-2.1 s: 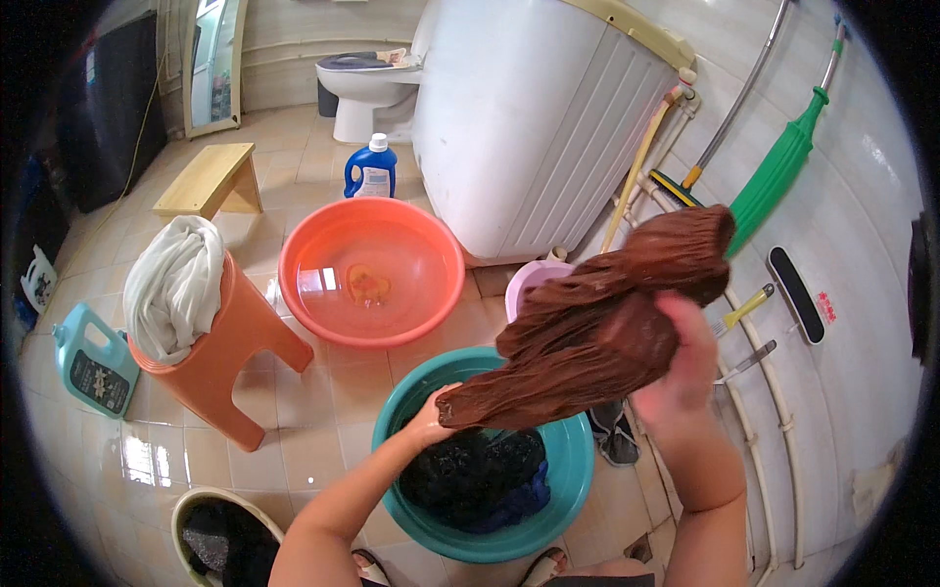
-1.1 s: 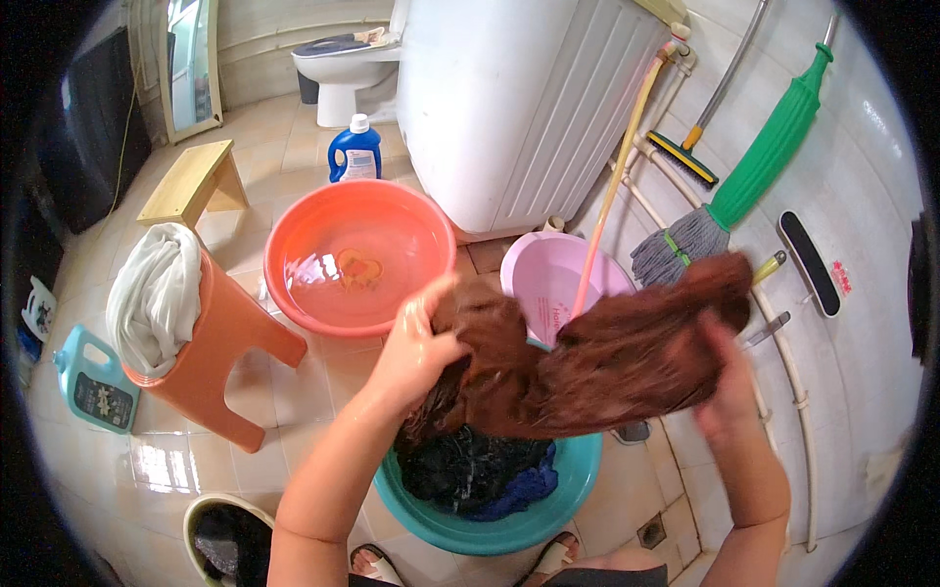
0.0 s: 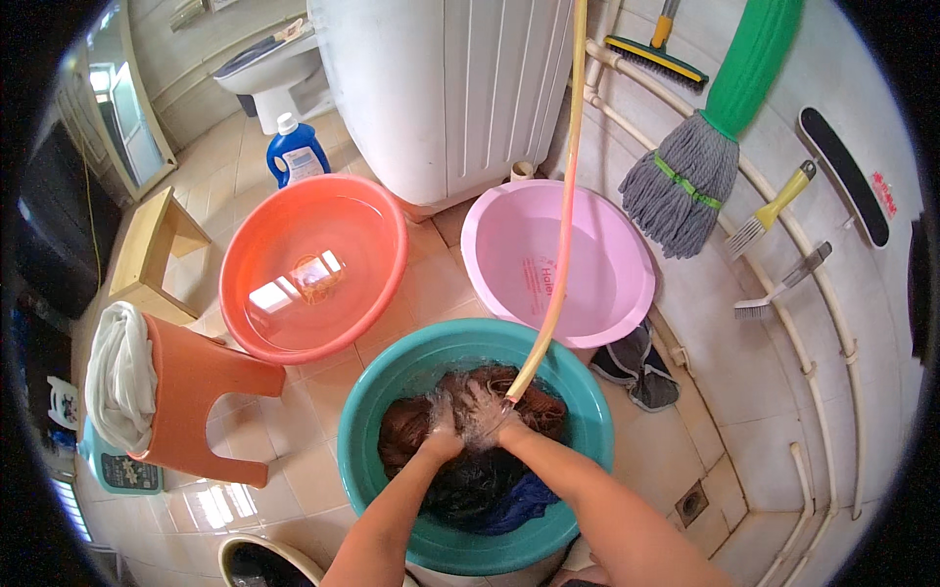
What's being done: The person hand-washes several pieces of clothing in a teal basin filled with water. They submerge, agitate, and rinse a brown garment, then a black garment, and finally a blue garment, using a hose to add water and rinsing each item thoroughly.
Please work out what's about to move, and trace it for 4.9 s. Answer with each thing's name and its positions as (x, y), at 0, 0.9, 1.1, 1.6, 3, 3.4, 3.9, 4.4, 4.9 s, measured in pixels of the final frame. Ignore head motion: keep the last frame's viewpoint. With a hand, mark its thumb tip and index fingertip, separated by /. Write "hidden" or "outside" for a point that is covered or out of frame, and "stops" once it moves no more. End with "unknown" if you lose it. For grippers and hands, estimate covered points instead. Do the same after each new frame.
brown garment: (470, 411) (472, 438) (460, 433) (473, 433) (465, 410) (455, 408) (476, 428) (461, 410) (478, 425)
left hand: (462, 432)/(445, 392) (465, 413)/(468, 414) (454, 423)/(433, 406) (422, 405)/(445, 420) (451, 426)/(439, 394) (428, 413)/(438, 407) (445, 399)/(463, 399) (454, 428)/(434, 393) (425, 393)/(448, 393)
right hand: (469, 412)/(458, 393) (487, 392)/(498, 402) (480, 429)/(483, 407) (420, 461)/(427, 449) (498, 406)/(483, 380) (475, 408)/(469, 382) (425, 458)/(438, 453) (473, 416)/(488, 391) (429, 462)/(428, 440)

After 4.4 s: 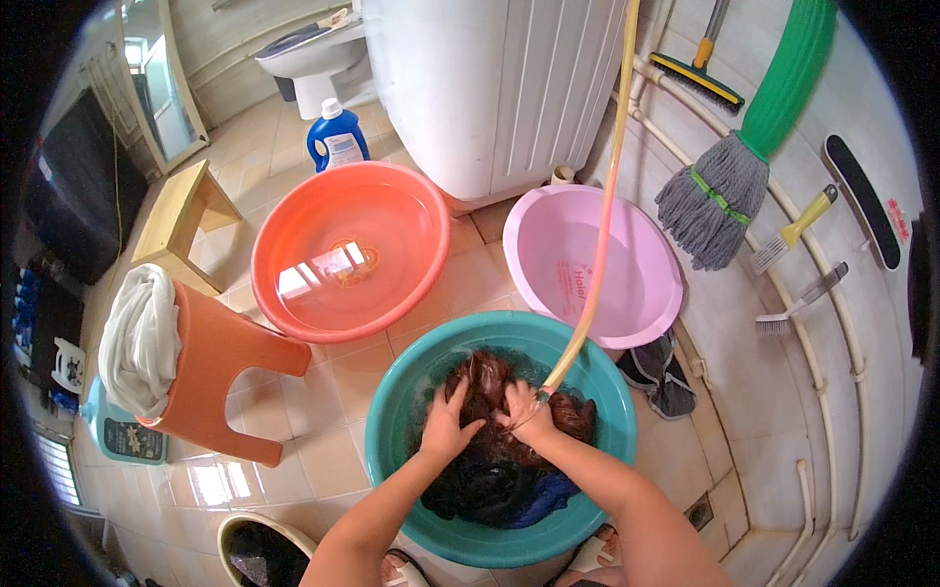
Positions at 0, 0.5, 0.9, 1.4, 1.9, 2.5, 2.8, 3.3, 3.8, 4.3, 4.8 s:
brown garment: (488, 404) (506, 418) (487, 431) (486, 410) (513, 417) (486, 413) (500, 403) (492, 404) (491, 407) (490, 408) (498, 415)
left hand: (481, 420)/(464, 384) (454, 384)/(477, 385) (477, 397)/(481, 408) (474, 432)/(468, 400) (443, 392)/(455, 388) (457, 397)/(446, 367) (500, 434)/(495, 384) (469, 433)/(469, 420) (450, 399)/(451, 394) (478, 420)/(459, 411) (455, 388)/(445, 383)
right hand: (498, 411)/(515, 387) (455, 451)/(456, 429) (492, 395)/(501, 401) (503, 420)/(499, 389) (470, 426)/(463, 419) (514, 421)/(517, 393) (511, 434)/(513, 392) (494, 421)/(492, 409) (516, 416)/(541, 389) (521, 431)/(519, 418) (561, 401)/(571, 396)

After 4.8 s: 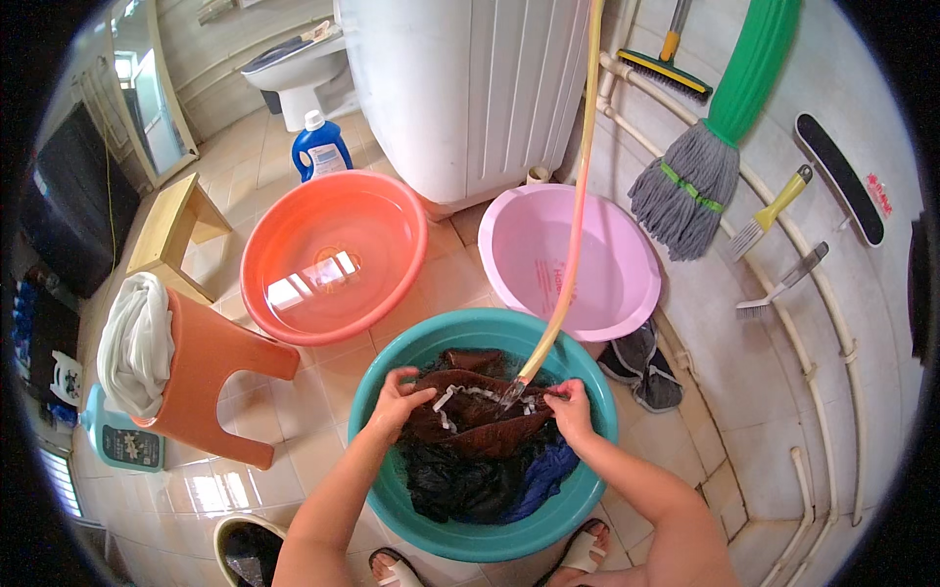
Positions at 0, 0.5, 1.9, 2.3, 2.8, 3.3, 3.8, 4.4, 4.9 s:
brown garment: (479, 411) (474, 409) (361, 53) (345, 155) (409, 422) (414, 367) (431, 329) outside (433, 397)
left hand: (434, 385)/(425, 381) (453, 426)/(454, 408) (145, 11)/(170, 3) (140, 88)/(168, 74) (364, 315)/(395, 320) (344, 355)/(345, 295) (340, 286)/(334, 257) unknown
right hand: (542, 397)/(551, 392) (501, 437)/(491, 417) unknown

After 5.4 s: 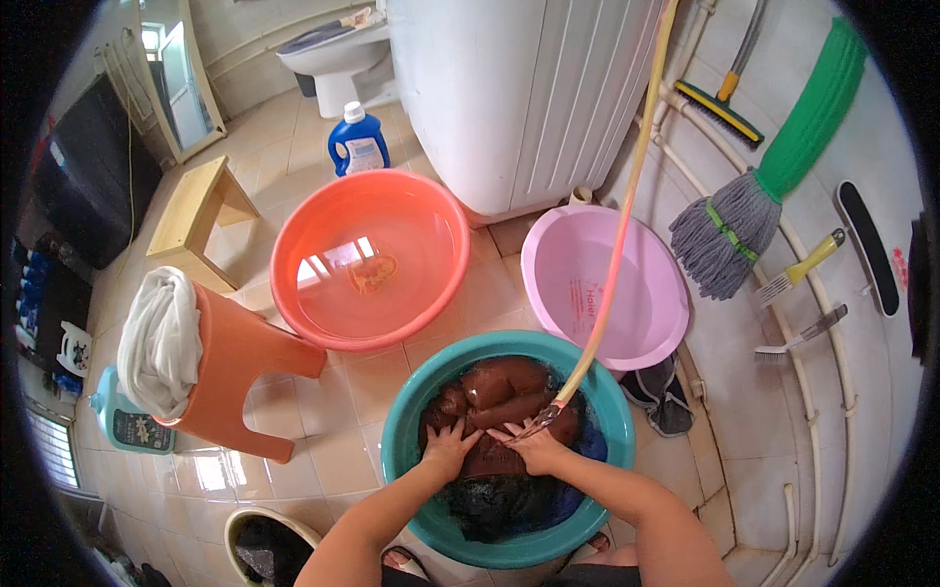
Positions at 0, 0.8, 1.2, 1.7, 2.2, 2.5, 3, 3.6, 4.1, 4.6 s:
brown garment: (496, 411) (491, 427) (446, 450) (490, 435) (499, 414) (502, 406) (497, 414) (496, 405) (493, 423) (503, 409)
left hand: (458, 462)/(482, 430) (425, 441)/(442, 435) (327, 356)/(367, 341) (431, 417)/(459, 396) (477, 445)/(485, 424) (482, 425)/(489, 406) (453, 415)/(473, 389) (489, 423)/(488, 401) (429, 409)/(438, 410) (466, 375)/(481, 378)
right hand: (525, 456)/(492, 432) (534, 450)/(513, 446) (644, 409)/(596, 393) (543, 456)/(510, 444) (516, 442)/(507, 426) (523, 430)/(517, 414) (544, 425)/(527, 393) (513, 425)/(507, 410) (550, 411)/(538, 410) (543, 409)/(534, 406)

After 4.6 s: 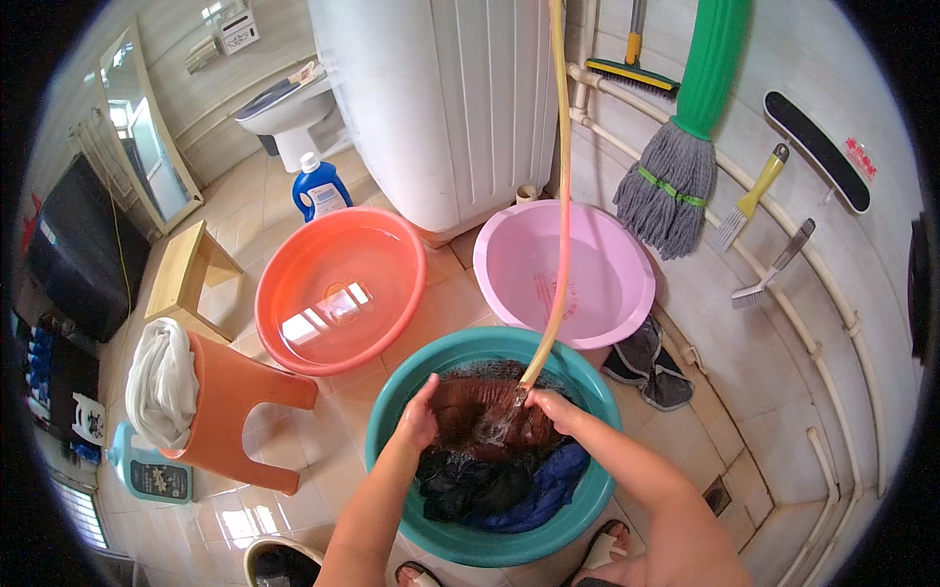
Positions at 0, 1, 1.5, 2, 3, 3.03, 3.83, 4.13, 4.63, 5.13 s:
brown garment: (482, 411) (468, 416) (484, 429) (477, 438) (488, 440) (486, 440) (484, 461) (483, 443) (488, 447) (481, 467)
left hand: (436, 381)/(454, 384) (527, 461)/(524, 445) (465, 411)/(512, 420) (506, 472)/(511, 448) (461, 401)/(488, 417) (464, 399)/(494, 412) (461, 482)/(482, 440) (437, 435)/(441, 403) (466, 396)/(490, 404) (465, 409)/(468, 416)
right hand: (523, 405)/(515, 404) (521, 411)/(513, 403) (528, 453)/(507, 436) (521, 405)/(497, 433) (489, 445)/(484, 420) (482, 457)/(479, 429) (487, 440)/(481, 428) (528, 410)/(534, 396) (441, 459)/(451, 438) (476, 417)/(485, 409)

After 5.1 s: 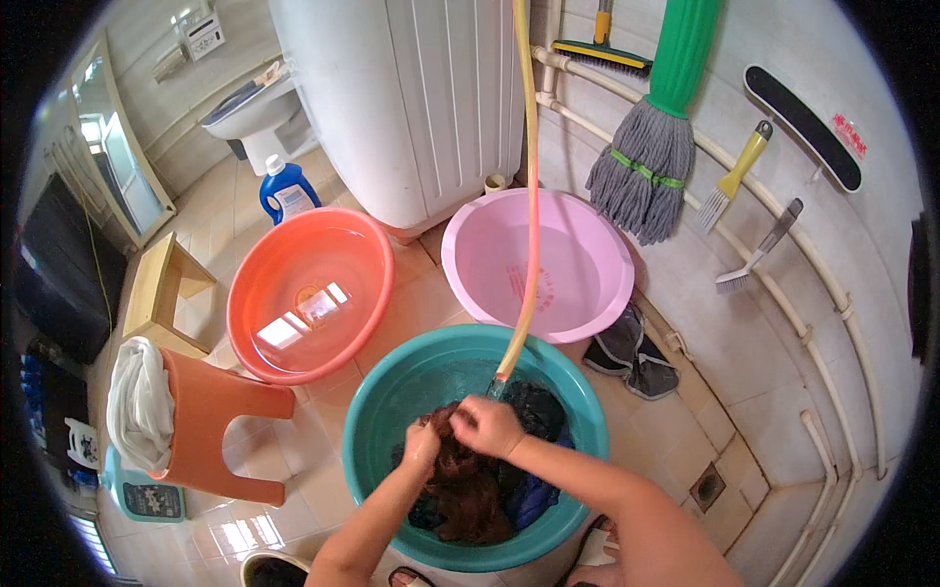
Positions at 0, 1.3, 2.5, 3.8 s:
brown garment: (464, 470) (464, 448) (448, 452) (368, 360)
yellow-pink water hose: (533, 183) (533, 183) (529, 178) (550, 145)
left hand: (444, 409)/(448, 416) (439, 422)/(414, 395) (434, 412)/(433, 412) (279, 372)/(296, 251)
right hand: (455, 418)/(464, 410) (524, 406)/(522, 386) (510, 336)/(514, 352) (489, 281)/(488, 286)

